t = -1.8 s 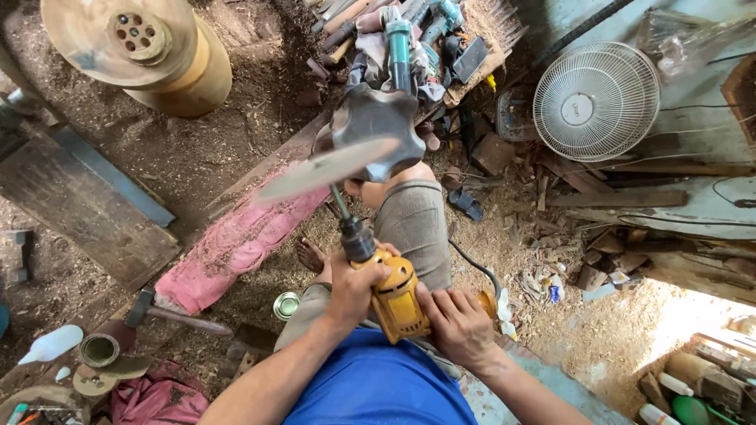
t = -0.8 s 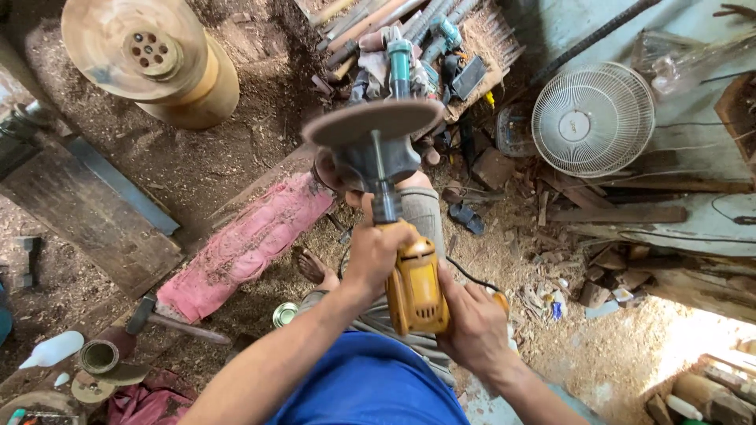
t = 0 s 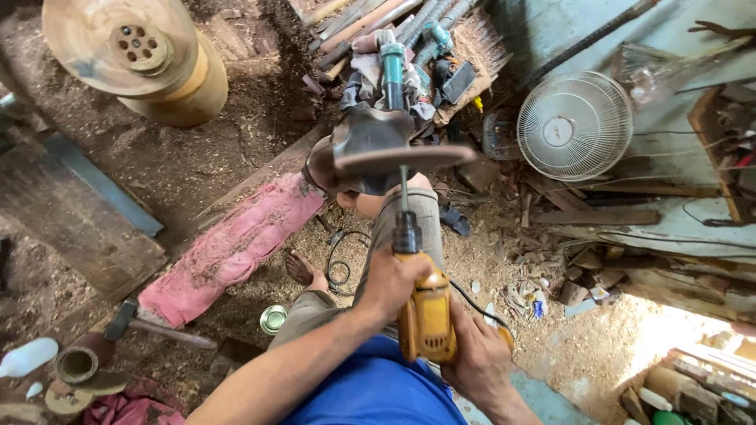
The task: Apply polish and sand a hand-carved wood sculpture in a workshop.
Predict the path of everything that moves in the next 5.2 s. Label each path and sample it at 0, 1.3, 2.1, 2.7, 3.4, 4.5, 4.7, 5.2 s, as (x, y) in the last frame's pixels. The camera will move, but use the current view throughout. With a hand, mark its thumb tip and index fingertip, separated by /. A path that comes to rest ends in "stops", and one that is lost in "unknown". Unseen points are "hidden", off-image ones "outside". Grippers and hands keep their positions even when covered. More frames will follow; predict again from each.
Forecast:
yellow electric drill with sanding disc: (423, 287) (372, 294) (346, 310) (279, 334) (363, 273) (379, 269) (375, 275) (353, 283)
dark carved wooden vase with fluted end: (366, 144) (366, 144) (366, 144) (373, 157) (384, 151) stops
left hand: (423, 263)/(424, 265) (364, 283)/(364, 266) (333, 301)/(332, 282) (250, 323)/(263, 310) (364, 249)/(364, 245) (395, 242)/(387, 245) (386, 251)/(380, 253) (353, 263)/(361, 256)
right hand: (445, 345)/(457, 295) (410, 335)/(403, 295) (442, 244)/(450, 210) (396, 112)/(411, 107) (394, 319)/(391, 275) (387, 326)/(415, 276) (388, 327)/(411, 279) (376, 334)/(382, 284)

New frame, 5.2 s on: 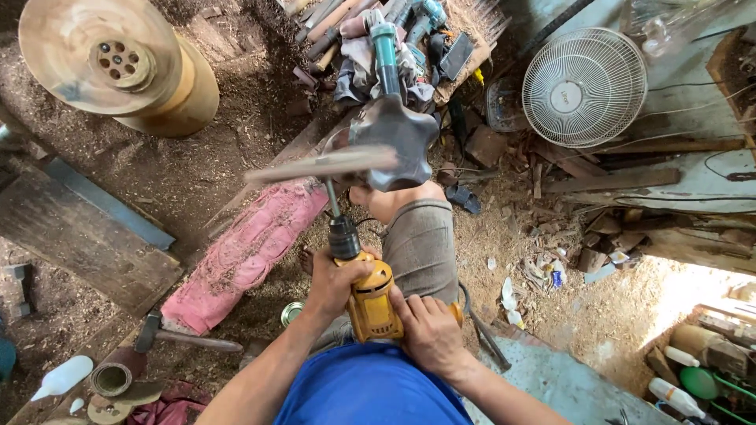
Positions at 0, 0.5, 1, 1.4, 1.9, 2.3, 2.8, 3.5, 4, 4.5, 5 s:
yellow electric drill with sanding disc: (369, 283) (370, 282) (365, 279) (361, 280) (371, 290) (379, 298) (400, 304) (408, 282) (421, 273) (376, 278) (376, 276)
left hand: (366, 265)/(373, 256) (368, 266)/(376, 257) (357, 264)/(366, 255) (353, 263)/(358, 253) (361, 268)/(371, 259) (367, 274)/(376, 266) (392, 277)/(401, 274) (404, 258)/(413, 257) (425, 253)/(431, 244) (370, 273)/(374, 249) (365, 272)/(374, 246)
right hand: (397, 330)/(398, 282) (398, 320)/(400, 282) (392, 321)/(391, 280) (401, 323)/(387, 280) (423, 335)/(399, 288) (437, 355)/(406, 295) (447, 366)/(435, 302) (445, 347)/(443, 283) (453, 340)/(458, 270) (420, 320)/(408, 280) (426, 315)/(405, 278)

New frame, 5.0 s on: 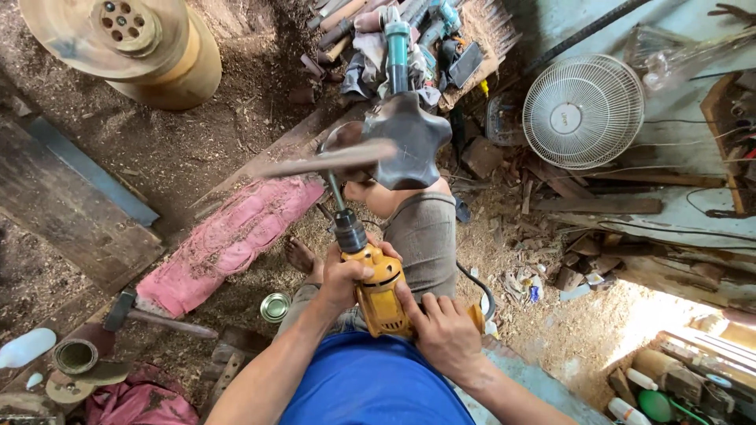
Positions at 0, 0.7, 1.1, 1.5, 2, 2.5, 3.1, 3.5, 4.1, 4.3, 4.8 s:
yellow electric drill with sanding disc: (374, 275) (370, 283) (377, 291) (395, 307) (371, 282) (384, 289) (419, 317) (377, 288) (377, 283) (377, 280) (399, 252)
left hand: (365, 270)/(377, 245) (357, 271)/(367, 247) (363, 273)/(372, 250) (379, 284)/(388, 265) (357, 262)/(373, 247) (367, 271)/(377, 249) (398, 300)/(405, 278) (363, 272)/(375, 255) (363, 274)/(374, 250) (367, 271)/(375, 249) (402, 238)/(412, 230)
right hand: (419, 319)/(404, 280) (423, 332)/(398, 281) (434, 352)/(406, 285) (463, 369)/(427, 296) (432, 342)/(397, 272) (454, 351)/(405, 279) (500, 389)/(450, 308) (437, 348)/(406, 282) (435, 330)/(407, 283) (425, 330)/(407, 284) (410, 328)/(433, 265)

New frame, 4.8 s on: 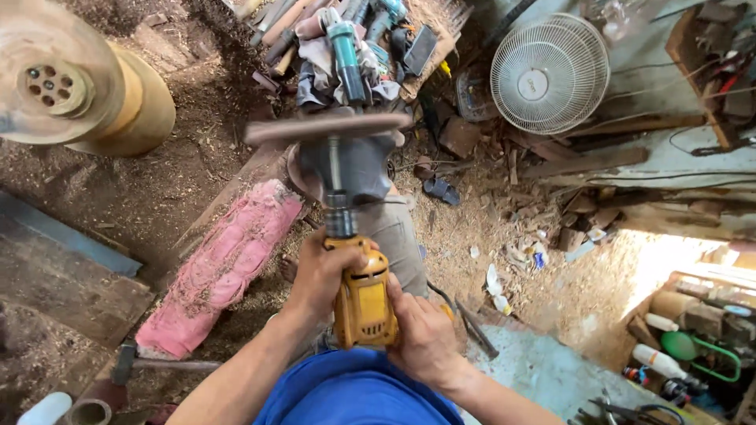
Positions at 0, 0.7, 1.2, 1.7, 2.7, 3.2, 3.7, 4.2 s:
yellow electric drill with sanding disc: (360, 272) (391, 320) (374, 293) (316, 338) (262, 354) (302, 307) (349, 311) (380, 298)
left hand: (356, 260)/(369, 248) (388, 293)/(401, 282) (372, 271)/(384, 266) (293, 323)/(294, 295) (233, 344)/(236, 325) (284, 299)/(285, 271) (345, 281)/(345, 269) (383, 270)/(382, 273)
right hand: (390, 341)/(397, 278) (427, 374)/(427, 314) (401, 357)/(409, 297) (396, 346)/(380, 288) (316, 133)/(315, 125) (326, 119)/(326, 82) (391, 363)/(385, 300) (396, 351)/(415, 295)

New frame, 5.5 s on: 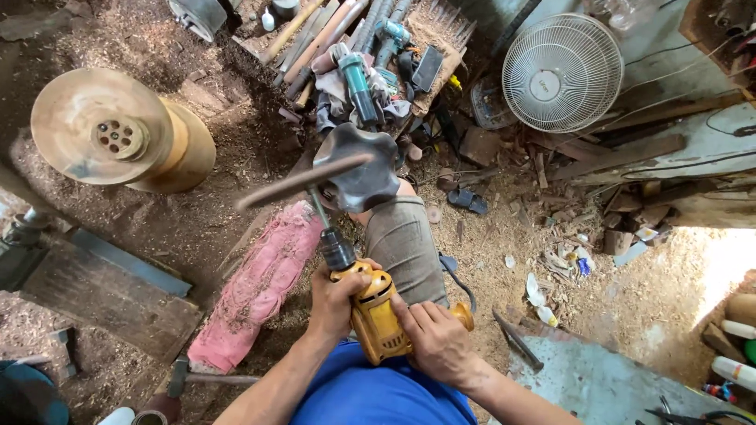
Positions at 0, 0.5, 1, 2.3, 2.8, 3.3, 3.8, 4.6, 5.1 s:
yellow electric drill with sanding disc: (369, 295) (408, 312) (379, 295) (372, 293) (373, 295) (365, 295) (377, 308) (392, 324) (384, 308)
left hand: (362, 280)/(373, 268) (398, 296)/(410, 283) (365, 286)/(370, 259) (358, 288)/(366, 266) (357, 291)/(365, 265) (349, 289)/(354, 266) (356, 290)/(361, 272) (373, 306)/(380, 286) (365, 290)/(373, 274)
right hand: (407, 337)/(400, 293) (450, 360)/(438, 314) (418, 325)/(401, 296) (416, 320)/(392, 296) (417, 322)/(390, 299) (413, 321)/(382, 296) (436, 348)/(391, 299) (464, 373)/(417, 316) (441, 355)/(405, 302)

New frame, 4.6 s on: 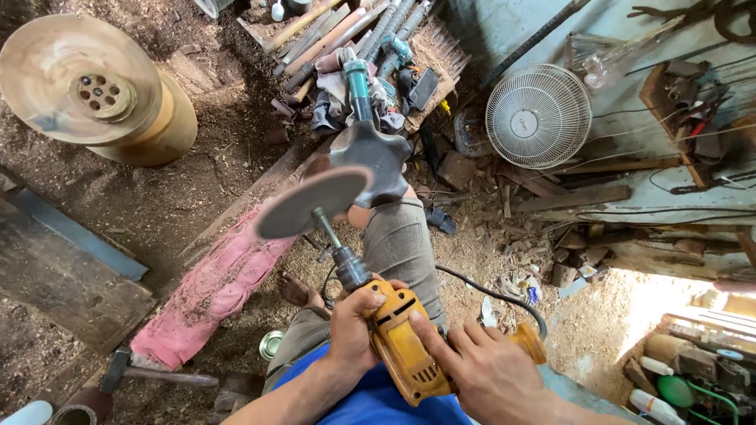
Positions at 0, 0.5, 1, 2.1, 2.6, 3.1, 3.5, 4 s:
yellow electric drill with sanding disc: (393, 319) (385, 303) (378, 302) (390, 317) (379, 297) (404, 300) (409, 292) (378, 283)
left hand: (377, 299)/(383, 281) (368, 284)/(374, 270) (357, 287)/(363, 270) (366, 298)/(374, 283) (363, 275)/(376, 264) (398, 277)/(409, 274) (406, 264)/(406, 256) (374, 269)/(381, 257)
right hand: (456, 371)/(421, 312) (435, 353)/(409, 298) (430, 345)/(397, 298) (458, 355)/(404, 304) (425, 351)/(403, 289) (440, 360)/(437, 298) (435, 345)/(440, 286) (409, 324)/(408, 281)

